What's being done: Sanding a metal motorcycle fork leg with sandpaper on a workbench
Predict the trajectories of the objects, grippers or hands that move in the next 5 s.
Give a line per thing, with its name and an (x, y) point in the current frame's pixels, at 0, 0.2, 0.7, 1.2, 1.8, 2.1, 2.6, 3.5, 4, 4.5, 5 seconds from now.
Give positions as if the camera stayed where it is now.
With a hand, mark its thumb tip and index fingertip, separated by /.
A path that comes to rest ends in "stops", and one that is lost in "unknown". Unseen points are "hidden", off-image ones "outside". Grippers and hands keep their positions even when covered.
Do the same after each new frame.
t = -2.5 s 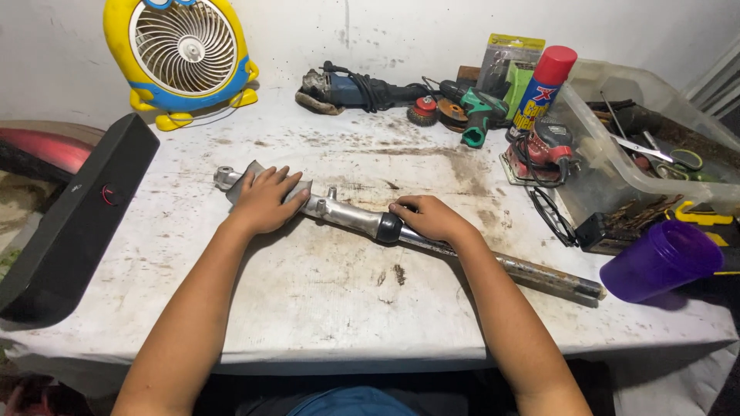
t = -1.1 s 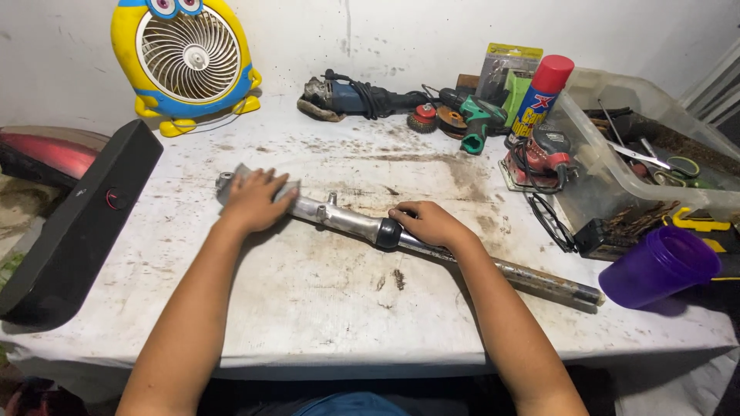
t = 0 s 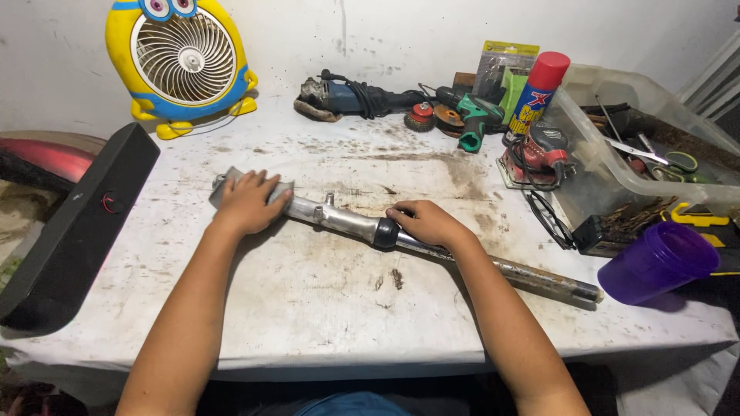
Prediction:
grey sandpaper sheet: (247, 190) (253, 192) (252, 190) (259, 192) (266, 193) (252, 190) (259, 191) (260, 192) (249, 188) stops
left hand: (290, 192)/(279, 178) (296, 196)/(285, 179) (294, 194)/(284, 180) (302, 197)/(292, 180) (307, 199)/(299, 183) (294, 192)/(282, 179) (301, 194)/(291, 180) (301, 198)/(294, 182) (291, 187)/(280, 176) stops

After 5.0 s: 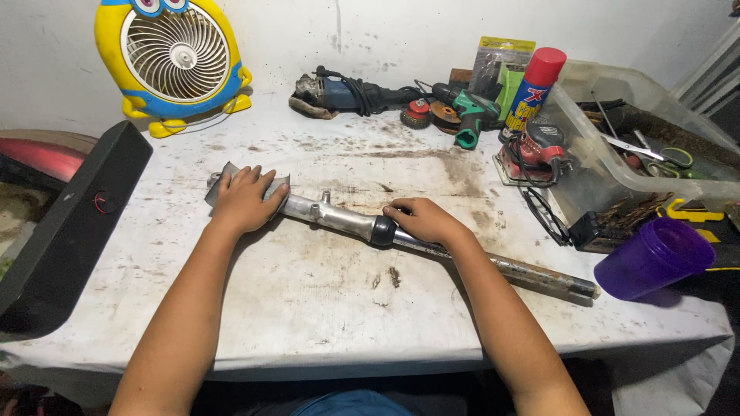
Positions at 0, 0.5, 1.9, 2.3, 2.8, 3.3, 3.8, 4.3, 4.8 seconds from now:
grey sandpaper sheet: (244, 186) (243, 187) (246, 187) (249, 188) (249, 185) (250, 185) (253, 188) (233, 157) (178, 141)
left hand: (285, 187)/(274, 174) (286, 189)/(280, 175) (286, 187)/(274, 175) (291, 189)/(279, 173) (289, 183)/(277, 167) (289, 185)/(281, 168) (293, 188)/(283, 173) (193, 142)/(195, 140) (169, 156)/(172, 144)
right hand: (386, 205)/(385, 212) (389, 206)/(387, 212) (387, 209)/(386, 216) (388, 208)/(386, 214) (387, 207)/(385, 214) (388, 207)/(386, 213) (384, 206)/(385, 214) (384, 208)/(382, 206) (365, 220)/(362, 196)

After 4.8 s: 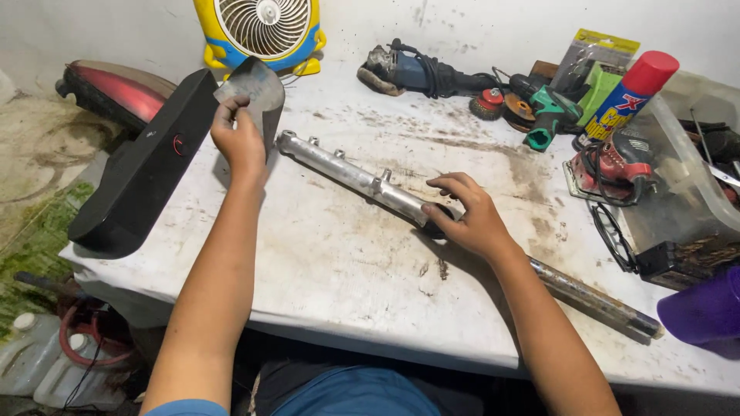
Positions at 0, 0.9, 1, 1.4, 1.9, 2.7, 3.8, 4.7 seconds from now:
grey sandpaper sheet: (254, 97) (453, 181) (450, 186) (426, 180) (420, 179) (424, 181) (408, 189) (418, 181)
left hand: (243, 111)/(249, 99) (368, 171)/(370, 155) (370, 177)/(373, 162) (372, 174)/(375, 170) stops
right hand: (426, 208)/(428, 182) (454, 213)/(447, 198) (448, 218)/(437, 199) (399, 220)/(394, 188) (389, 239)/(388, 188) (388, 245)/(389, 196) (385, 242)/(380, 211) (387, 244)/(385, 199)

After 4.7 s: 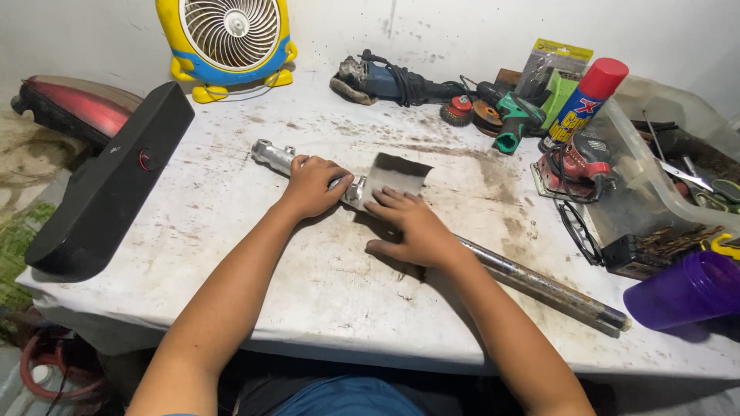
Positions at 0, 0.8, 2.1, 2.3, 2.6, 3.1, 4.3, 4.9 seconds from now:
grey sandpaper sheet: (394, 185) (425, 191) (398, 201) (388, 188) (402, 199) (397, 197) (397, 189) (404, 202)
right hand: (366, 249)/(363, 205) (399, 233)/(399, 204) (382, 247)/(376, 221) (363, 245)/(358, 205) (385, 243)/(381, 223) (383, 241)/(378, 222) (378, 239)/(371, 207) (388, 242)/(383, 222)

